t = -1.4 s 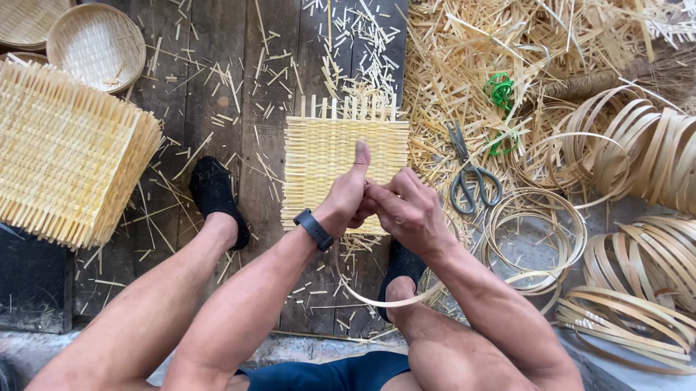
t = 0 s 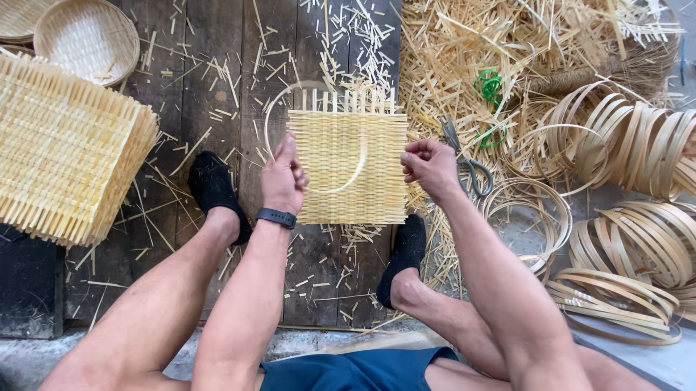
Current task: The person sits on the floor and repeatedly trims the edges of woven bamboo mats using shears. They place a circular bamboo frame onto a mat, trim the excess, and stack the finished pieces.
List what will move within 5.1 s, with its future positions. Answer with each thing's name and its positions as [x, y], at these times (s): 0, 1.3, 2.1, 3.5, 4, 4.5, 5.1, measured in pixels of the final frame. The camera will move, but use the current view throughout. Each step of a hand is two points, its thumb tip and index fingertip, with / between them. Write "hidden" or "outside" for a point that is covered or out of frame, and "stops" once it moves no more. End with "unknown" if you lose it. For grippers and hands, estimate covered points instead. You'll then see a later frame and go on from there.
thin bamboo hoop: [315, 139] [347, 169] [343, 177] [349, 177] [348, 166] [350, 168] [342, 164]
left hand: [289, 137]/[294, 134] [299, 174]/[294, 165] [300, 181]/[294, 176] [347, 118]/[338, 122] [305, 140]/[304, 154] [344, 136]/[321, 100] [317, 203]/[329, 192]
right hand: [403, 154]/[405, 149] [391, 165]/[397, 161] [385, 172]/[392, 167] [365, 115]/[357, 126] [315, 118]/[334, 122] [410, 105]/[418, 107] [454, 188]/[474, 172]

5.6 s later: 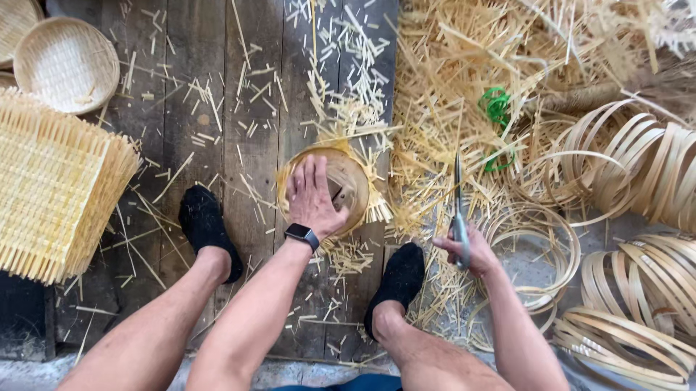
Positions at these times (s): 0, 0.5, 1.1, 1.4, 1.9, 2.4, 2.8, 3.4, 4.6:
woven bamboo mat: [328, 190] [341, 204] [346, 209] [345, 212] [343, 214] [341, 214] [344, 216] [345, 216] [348, 213]
thin bamboo hoop: [327, 192] [340, 206] [345, 211] [344, 214] [343, 216] [341, 215] [345, 216] stops
large metal shears: [459, 215] [422, 227] [412, 201] [414, 204] [416, 200] [410, 199] [409, 196] [395, 192] [410, 197]
round wooden mold with block handle: [331, 191] [344, 205] [349, 208] [348, 212] [347, 214] [345, 212] [347, 216] [348, 218] [350, 211]
left hand: [351, 200]/[323, 152] [367, 222]/[339, 170] [368, 227]/[351, 181] [356, 237]/[360, 187] [362, 223]/[332, 178] [380, 222]/[343, 179] [371, 231]/[360, 186] [357, 246]/[377, 213] [380, 217]/[342, 180]
right hand: [438, 240]/[446, 239] [416, 240]/[437, 227] [415, 212]/[432, 204] [424, 209]/[435, 202] [423, 213]/[444, 203] [419, 202]/[433, 196] [425, 203]/[434, 193] [407, 202]/[427, 190] [410, 203]/[430, 188]

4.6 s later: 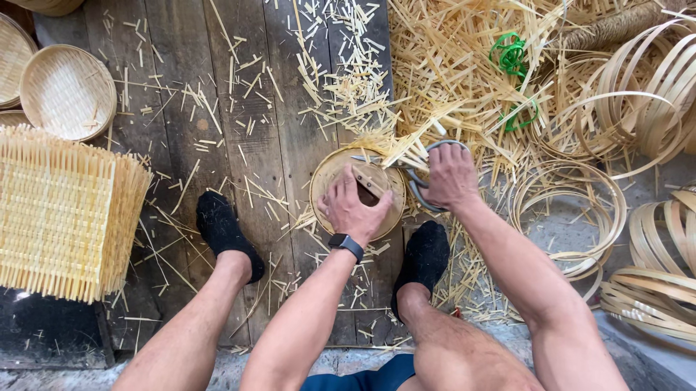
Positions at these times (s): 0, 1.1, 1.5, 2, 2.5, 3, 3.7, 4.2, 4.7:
woven bamboo mat: [358, 194] [354, 197] [357, 201] [357, 209] [358, 202] [359, 196] [366, 178] [375, 174] [335, 97]
thin bamboo hoop: [358, 194] [354, 197] [357, 201] [357, 209] [358, 202] [359, 196] [368, 178] [380, 178] [335, 97]
large metal shears: [419, 169] [443, 154] [477, 160] stops
round wooden mold with block handle: [360, 192] [356, 199] [354, 204] [354, 211] [358, 200] [359, 194] [379, 189] [396, 191] [448, 190]
left hand: [391, 195]/[347, 163] [365, 233]/[378, 188] [370, 167]/[363, 153] [378, 167]/[375, 162] [323, 183]/[316, 182] [335, 220]/[343, 215] [350, 202]/[343, 182] [353, 157]/[356, 148] [310, 139]/[313, 135]
right hand: [422, 177]/[441, 158] [458, 169]/[462, 164] [446, 196]/[455, 184] [395, 202]/[402, 207] [399, 213]/[404, 217] [393, 218]/[390, 218] [387, 188]/[378, 182] [405, 190]/[385, 185] [474, 196]/[441, 185]

